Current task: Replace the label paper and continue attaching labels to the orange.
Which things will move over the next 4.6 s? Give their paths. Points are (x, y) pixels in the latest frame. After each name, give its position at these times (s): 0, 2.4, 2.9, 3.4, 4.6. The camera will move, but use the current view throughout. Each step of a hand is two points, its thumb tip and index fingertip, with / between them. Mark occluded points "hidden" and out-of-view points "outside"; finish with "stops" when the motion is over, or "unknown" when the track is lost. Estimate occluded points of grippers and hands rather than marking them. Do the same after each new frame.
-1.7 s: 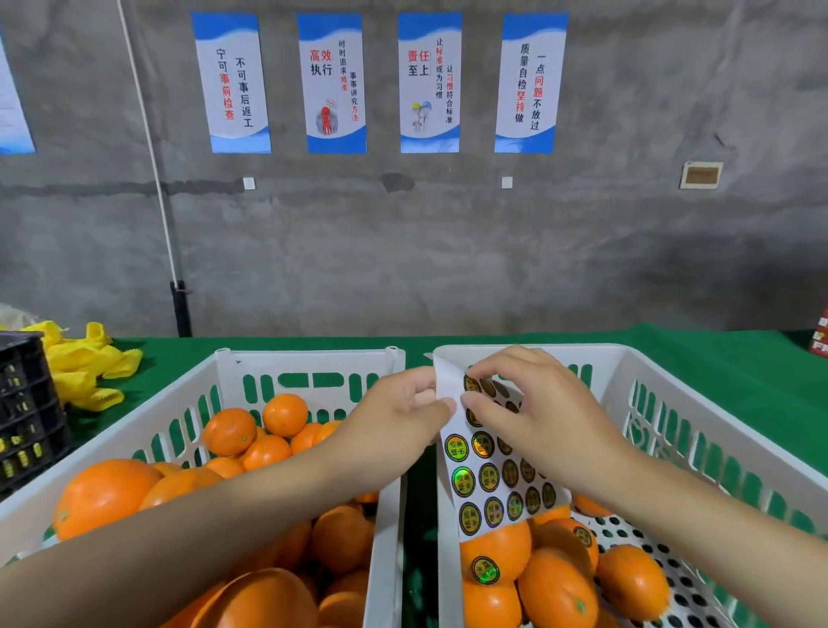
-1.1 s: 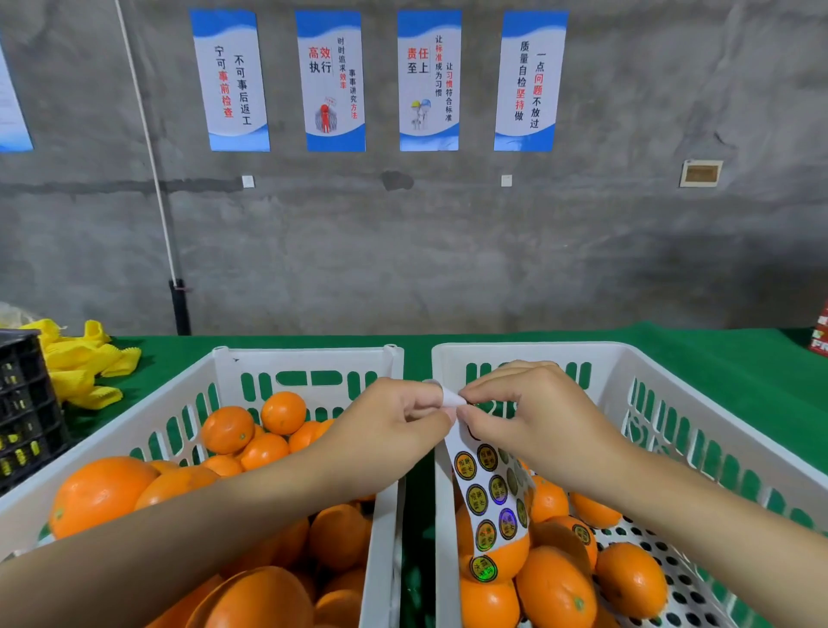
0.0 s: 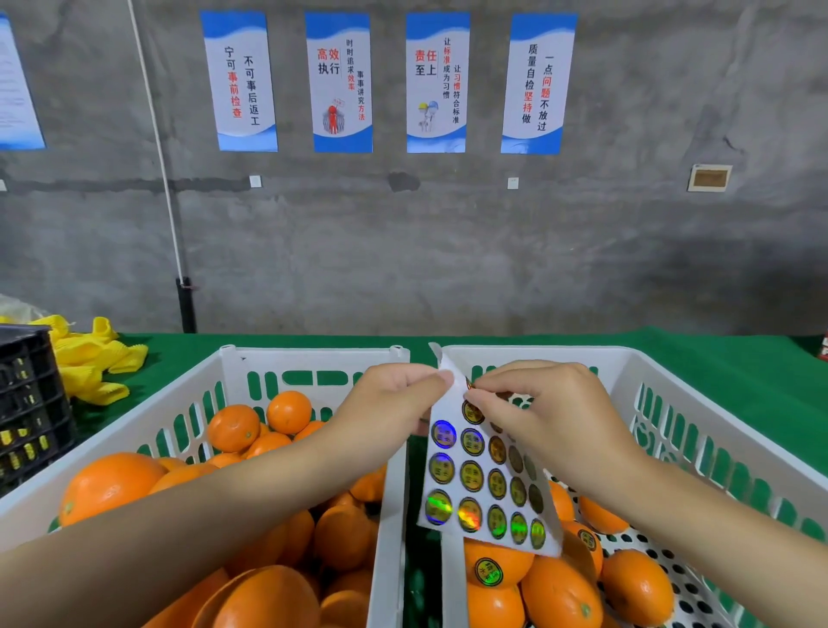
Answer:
white sheet of round holographic labels: (485, 466) (556, 539) (562, 531) (562, 510) (567, 539)
small orange: hidden hidden (408, 369) (427, 410) (434, 405)
round holographic sticker: hidden (456, 388) (476, 384) (470, 395) (454, 393)
right hand: (472, 392)/(464, 395) (472, 377)/(477, 429) (486, 375)/(532, 426) (477, 385)/(473, 371) (468, 394)/(443, 362)

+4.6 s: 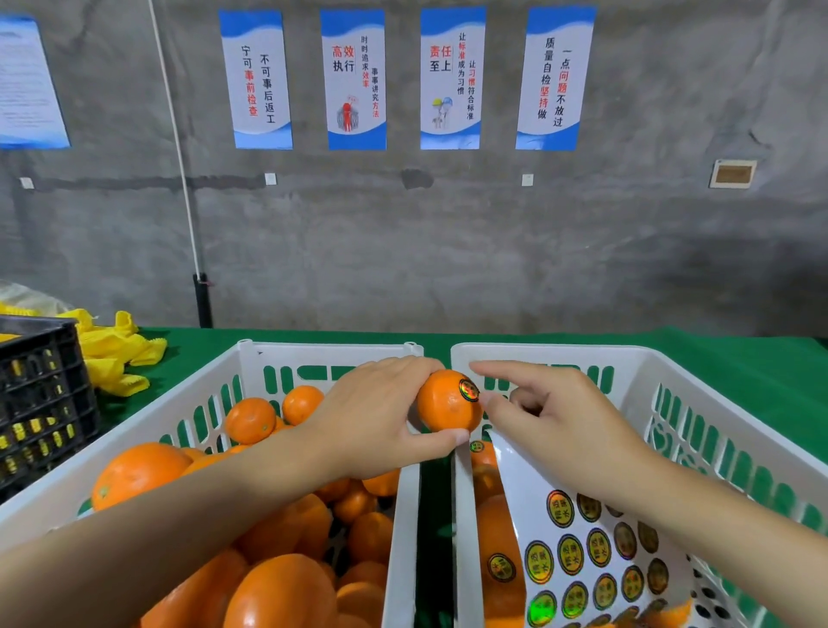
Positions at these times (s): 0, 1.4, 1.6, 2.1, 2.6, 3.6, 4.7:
white sheet of round holographic labels: (582, 537) (583, 522) (582, 529) (522, 430) (483, 409) (563, 508) (565, 525)
small orange: (448, 401) (488, 460) hidden hidden hidden hidden hidden
round holographic sticker: hidden hidden hidden hidden hidden (522, 316) (468, 375)
left hand: (470, 434)/(453, 375) (503, 466)/(511, 458) (512, 412)/(528, 461) (478, 392)/(498, 407) (471, 373)/(482, 401) (508, 432)/(521, 441) (353, 471)/(340, 471)
right hand: (482, 391)/(458, 359) (500, 381)/(476, 379) (516, 374)/(495, 380) (519, 349)/(510, 329) (487, 384)/(477, 372) (535, 323)/(498, 341) (488, 368)/(470, 432)

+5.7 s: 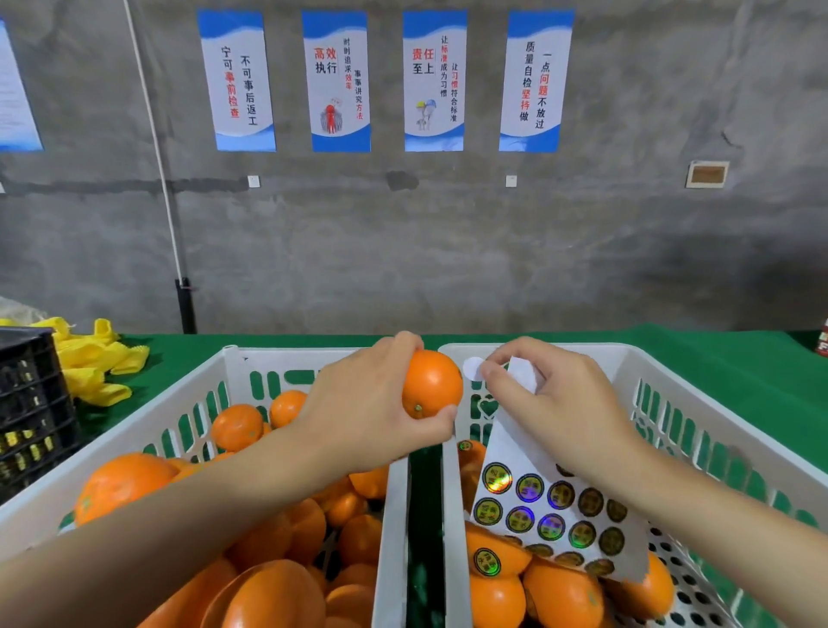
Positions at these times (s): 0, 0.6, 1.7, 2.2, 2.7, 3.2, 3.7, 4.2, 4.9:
white sheet of round holographic labels: (550, 499) (548, 497) (551, 515) (556, 509) (552, 506) (554, 517) (470, 399) (476, 411) (478, 408)
small orange: (431, 385) (445, 408) (438, 401) (463, 427) (474, 461) hidden hidden hidden hidden
round holographic sticker: (475, 369) (475, 383) (454, 386) hidden hidden hidden hidden hidden hidden
left hand: (458, 411)/(426, 351) (470, 446)/(449, 371) (464, 431)/(443, 373) (490, 463)/(478, 406) (472, 437)/(486, 449) (509, 455)/(501, 466) (450, 368)/(455, 380) (451, 370)/(457, 381) (449, 366)/(463, 382)
right hand: (489, 364)/(485, 376) (477, 377)/(478, 377) (461, 413)/(433, 379) (469, 389)/(446, 380) (476, 368)/(500, 415) (491, 340)/(481, 379) (471, 385)/(467, 378) (460, 402)/(454, 371) (467, 401)/(467, 386)

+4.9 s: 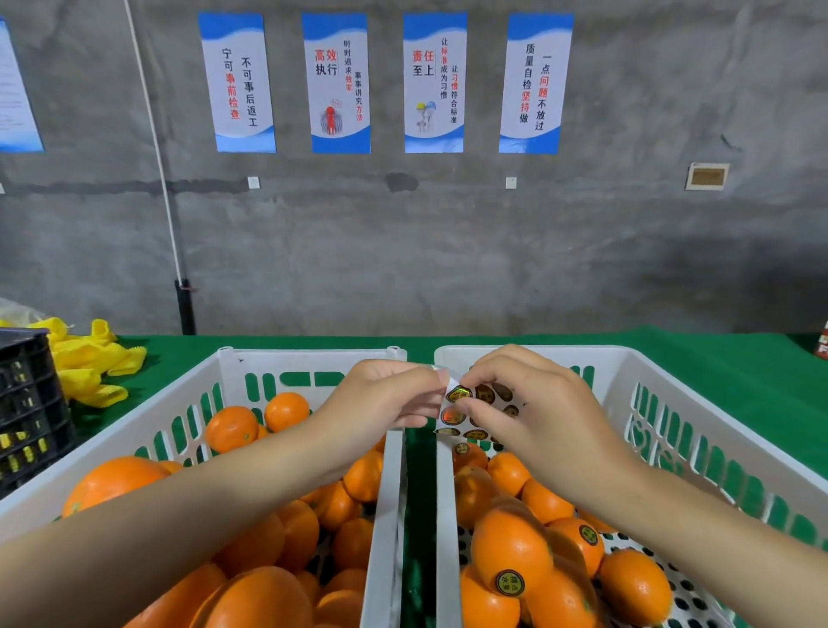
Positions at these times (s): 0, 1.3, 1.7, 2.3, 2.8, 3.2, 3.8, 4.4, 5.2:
white sheet of round holographic labels: (472, 412) (525, 519) (526, 535) (537, 543) (539, 532) (549, 534) (559, 543) (547, 540) (543, 529)
small orange: hidden hidden hidden hidden (405, 361) (428, 397) (433, 392) (434, 389) (470, 465)
round holographic sticker: (459, 394) (463, 365) (442, 408) (442, 410) (458, 383) (465, 376) (460, 384) (458, 395) hidden
left hand: (443, 369)/(457, 385) (432, 366)/(421, 423) (318, 520)/(281, 496) (347, 495)/(298, 474) (437, 390)/(399, 332) (463, 408)/(431, 391) (444, 381)/(436, 370) (455, 384)/(447, 359) (494, 450)/(499, 447)
right hand: (461, 404)/(461, 389) (492, 340)/(463, 367) (480, 348)/(445, 401) (475, 350)/(446, 410) (470, 378)/(470, 393) (473, 370)/(479, 387) (461, 380)/(459, 397) (457, 381)/(468, 392) (490, 339)/(484, 371)

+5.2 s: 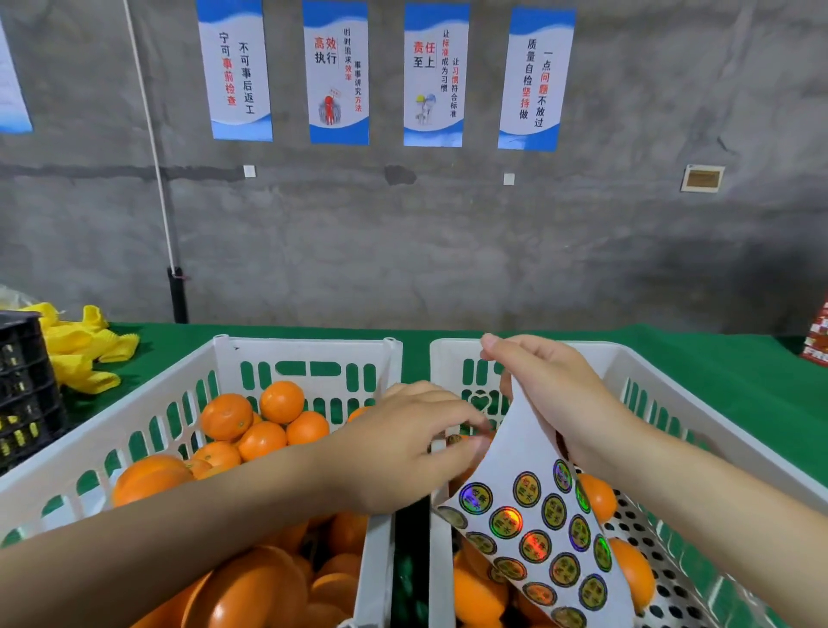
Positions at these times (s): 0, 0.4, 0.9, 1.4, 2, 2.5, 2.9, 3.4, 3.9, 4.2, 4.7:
white sheet of round holographic labels: (533, 515) (529, 498) (457, 405) (452, 401) (453, 420) (449, 408) (535, 520) (532, 517) (529, 530) (528, 521) (520, 500)
small orange: hidden hidden hidden hidden hidden hidden hidden hidden hidden (341, 430) (426, 380)
round holographic sticker: hidden hidden (450, 373) (457, 381) (450, 385) (456, 357) (446, 328) (450, 363) (433, 391) (435, 393) (465, 365)
left hand: (487, 438)/(491, 436) (493, 429)/(489, 452) (429, 355)/(450, 372) (441, 362)/(447, 396) (430, 365)/(454, 384) (423, 357)/(442, 371) (500, 420)/(496, 461) (373, 387)/(369, 411) (330, 508)/(315, 492) (351, 440)/(339, 408) (454, 391)/(432, 348)
right hand: (486, 331)/(479, 362) (506, 328)/(492, 356) (458, 385)/(449, 363) (457, 385)/(451, 378) (457, 386)/(452, 382) (469, 355)/(464, 362) (476, 350)/(448, 337) (461, 372)/(450, 364) (447, 394)/(433, 396) (451, 391)/(435, 399) (478, 354)/(468, 361)

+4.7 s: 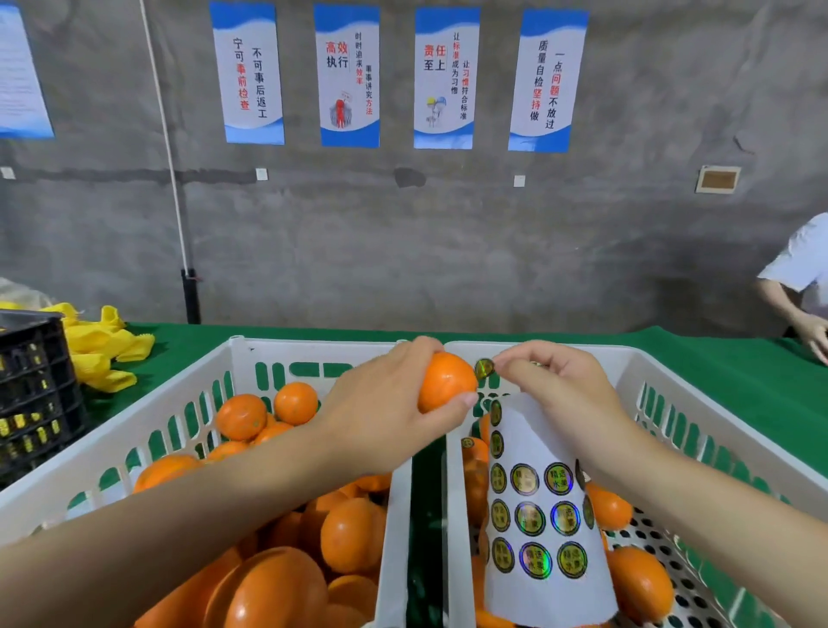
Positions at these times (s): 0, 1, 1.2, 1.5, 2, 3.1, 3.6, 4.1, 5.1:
white sheet of round holographic labels: (541, 508) (557, 532) (546, 538) (541, 538) (544, 527) (542, 498) (496, 449) (496, 452) (560, 532)
small orange: (445, 385) (454, 397) (453, 399) (453, 401) (468, 419) (477, 404) stops
round holographic sticker: (484, 369) (469, 399) (470, 400) (469, 398) (483, 426) hidden hidden hidden hidden
left hand: (474, 396)/(450, 352) (481, 426)/(463, 352) (482, 425)/(464, 354) (480, 425)/(465, 358) (489, 450)/(488, 378) (484, 422)/(499, 444) (462, 394)/(483, 410) (459, 396)/(482, 414) (483, 434)/(506, 441)
right hand: (496, 359)/(487, 365) (468, 406)/(474, 415) (462, 398)/(467, 403) (462, 387)/(477, 397) (483, 353)/(496, 392) (539, 332)/(534, 349) (469, 401)/(465, 393) (484, 387)/(473, 402) (500, 347)/(507, 398)

